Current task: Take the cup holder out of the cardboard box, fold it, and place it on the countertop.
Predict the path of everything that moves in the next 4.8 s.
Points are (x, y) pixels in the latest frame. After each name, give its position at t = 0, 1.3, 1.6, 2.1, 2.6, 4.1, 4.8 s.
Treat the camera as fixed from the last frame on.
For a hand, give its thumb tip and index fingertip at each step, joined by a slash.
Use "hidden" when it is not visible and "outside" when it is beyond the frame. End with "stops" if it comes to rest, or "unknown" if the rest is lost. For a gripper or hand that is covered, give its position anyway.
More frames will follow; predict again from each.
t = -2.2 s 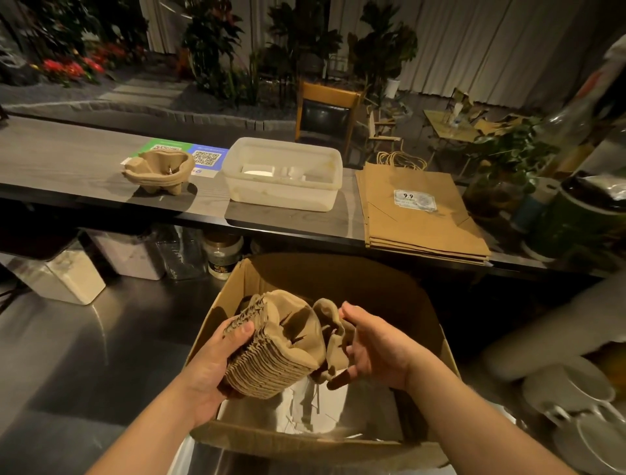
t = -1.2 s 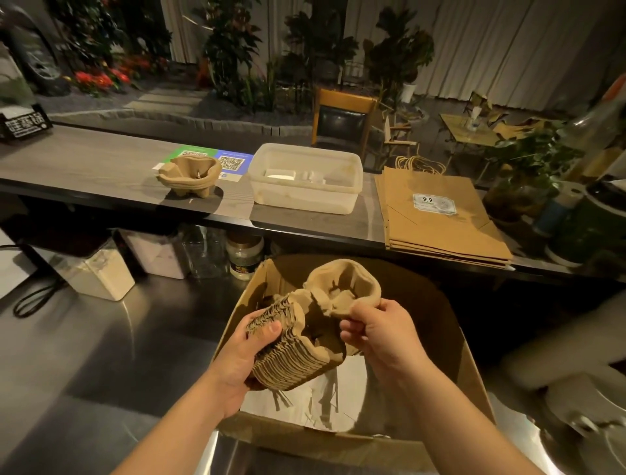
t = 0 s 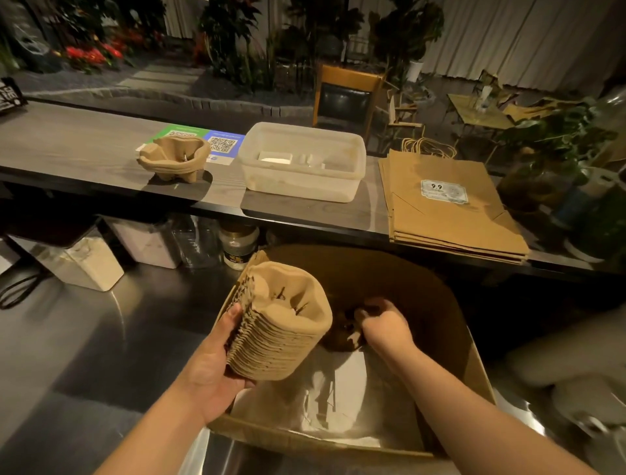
stack of pulp cup holders: (278, 320) (269, 354) (277, 365) (248, 333) (244, 342) (257, 363) (263, 342)
single pulp cup holder: (346, 330) (334, 318) (313, 354) hidden hidden hidden hidden
single pulp cup holder: hidden hidden hidden (317, 311) hidden (376, 328) (347, 284)
left hand: (237, 300)/(264, 302) (246, 359)/(262, 313) (256, 373)/(267, 322) (208, 317)/(251, 303) (176, 323)/(225, 302) (228, 359)/(262, 308) (226, 339)/(246, 309)
right hand: (358, 314)/(369, 299) (321, 301)/(321, 272) (284, 338)/(269, 295) (305, 330)/(314, 308) (287, 314)/(284, 306) (310, 277)/(308, 290) (322, 236)/(310, 222)

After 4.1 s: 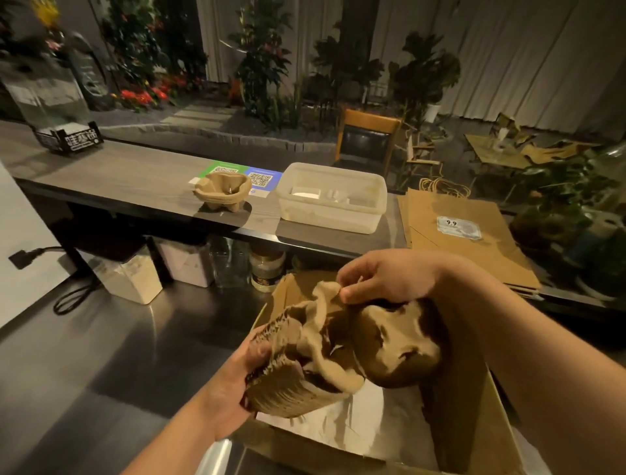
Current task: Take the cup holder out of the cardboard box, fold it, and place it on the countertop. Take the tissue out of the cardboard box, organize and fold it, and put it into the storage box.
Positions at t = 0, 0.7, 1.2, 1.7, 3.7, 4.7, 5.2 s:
stack of pulp cup holders: (291, 367) (297, 350) (288, 350) (288, 341) (225, 168) (214, 163) (214, 163)
single pulp cup holder: (396, 342) (372, 301) hidden hidden hidden hidden hidden
pile of white tissues: (352, 419) (352, 419) (352, 419) (352, 419) (352, 419) (352, 419) (349, 403)
left hand: (274, 357)/(294, 322) (268, 343)/(278, 323) (279, 357)/(276, 321) (264, 335)/(272, 320) (214, 199)/(213, 173) (322, 288)/(325, 287) (341, 357)/(305, 350)
right hand: (339, 295)/(337, 306) (353, 260)/(342, 248) (304, 320)/(308, 253) (309, 310)/(299, 285) (208, 153)/(195, 135) (356, 297)/(349, 288) (376, 391)/(393, 382)

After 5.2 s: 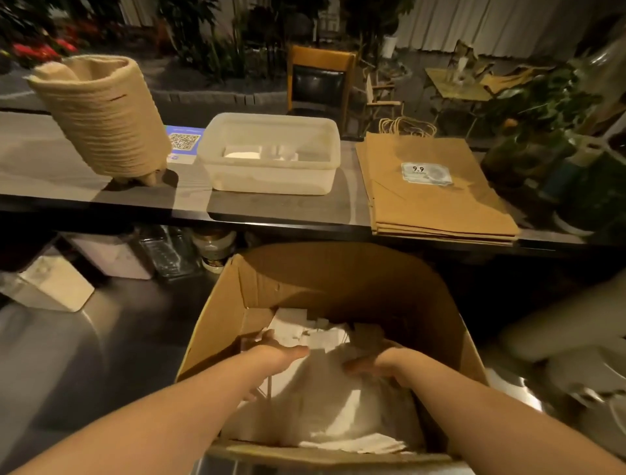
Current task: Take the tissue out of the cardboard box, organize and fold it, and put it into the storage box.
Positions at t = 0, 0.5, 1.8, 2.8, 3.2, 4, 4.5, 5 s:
pile of white tissues: (323, 387) (325, 378) outside outside stops
crumpled bunch of white tissues: hidden hidden (344, 399) (344, 399) (344, 382) (350, 400) (371, 355) outside
left hand: (310, 338)/(272, 334) (314, 357)/(292, 329) outside (324, 353)/(322, 354) (317, 385)/(307, 326) (346, 386)/(339, 366) (368, 329)/(368, 296) outside
right hand: (351, 367)/(368, 352) (337, 348)/(352, 333) outside (385, 378)/(387, 354) (355, 405)/(372, 341) (338, 378)/(345, 359) (356, 340)/(357, 309) outside

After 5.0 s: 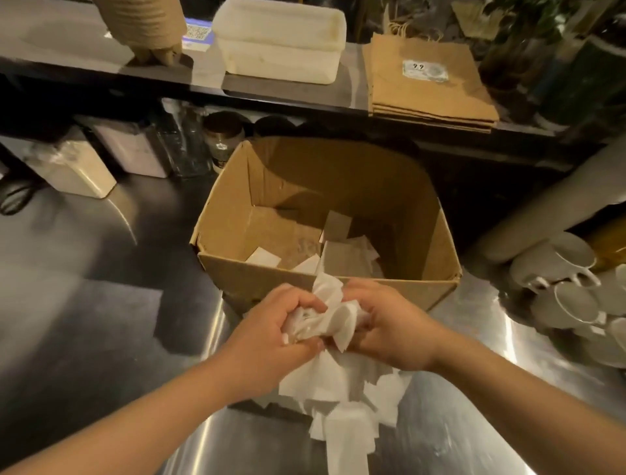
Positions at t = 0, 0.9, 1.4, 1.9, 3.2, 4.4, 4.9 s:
small bunch of white tissues: (340, 253) (340, 253) (340, 253) (343, 246) (346, 196) hidden hidden
left hand: (326, 341)/(323, 311) (316, 215)/(308, 227) (270, 253)/(262, 232) (283, 250)/(282, 252) (337, 202)/(334, 201) (363, 463)/(353, 409) (352, 430)/(354, 396)
right hand: (327, 344)/(317, 320) (348, 224)/(349, 211) (337, 227)/(347, 221) (342, 208)/(345, 210) (353, 179)/(351, 185) (379, 419)/(382, 385) (366, 418)/(365, 395)

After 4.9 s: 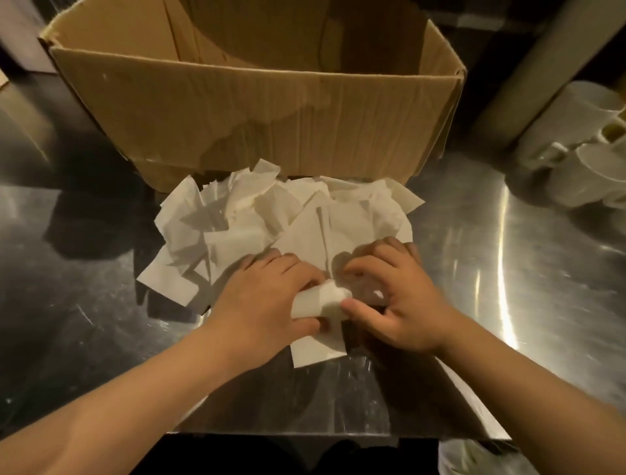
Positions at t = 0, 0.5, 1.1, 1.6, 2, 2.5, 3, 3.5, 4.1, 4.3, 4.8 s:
stack of folded white tissues: (319, 300) (328, 262) (311, 217) (300, 244) (289, 233) (288, 234) (289, 238) (293, 241) (294, 244) (294, 243) (298, 232)
left hand: (326, 323)/(326, 280) (346, 244)/(340, 238) (325, 199)/(343, 198) (305, 206)/(338, 216) (294, 194)/(329, 202) (295, 196)/(326, 203) (301, 203)/(328, 209) (308, 210)/(331, 208) (309, 214)/(334, 212) (310, 212)/(334, 210) (309, 197)/(348, 202)
right hand: (343, 298)/(340, 272) (328, 254)/(330, 241) (359, 204)/(354, 214) (316, 323)/(316, 299) (315, 333)/(301, 292) (341, 274)/(353, 204) (366, 218)/(369, 213) (374, 219)/(363, 212) (376, 205)/(359, 200) (370, 207)/(362, 209) (369, 236)/(367, 236)

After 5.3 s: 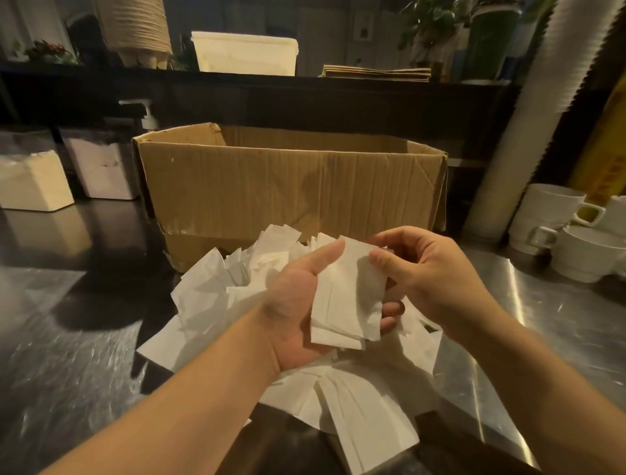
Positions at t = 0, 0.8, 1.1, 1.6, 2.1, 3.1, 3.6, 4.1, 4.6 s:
stack of folded white tissues: (344, 294) (345, 312) (328, 291) (327, 292) (326, 293) (341, 311) (348, 314) (338, 305) (326, 287)
left hand: (345, 241)/(386, 266) (377, 263)/(406, 292) (341, 243)/(374, 263) (341, 248)/(369, 264) (343, 248)/(371, 264) (349, 244)/(399, 273) (383, 276)/(409, 291) (367, 264)/(395, 285) (342, 253)/(361, 259)
right hand: (371, 251)/(370, 242) (379, 247)/(366, 239) (399, 253)/(402, 251) (384, 285)/(387, 254) (389, 268)/(382, 255) (398, 238)/(399, 240) (375, 255)/(369, 251) (417, 232)/(406, 232) (380, 279)/(380, 265)

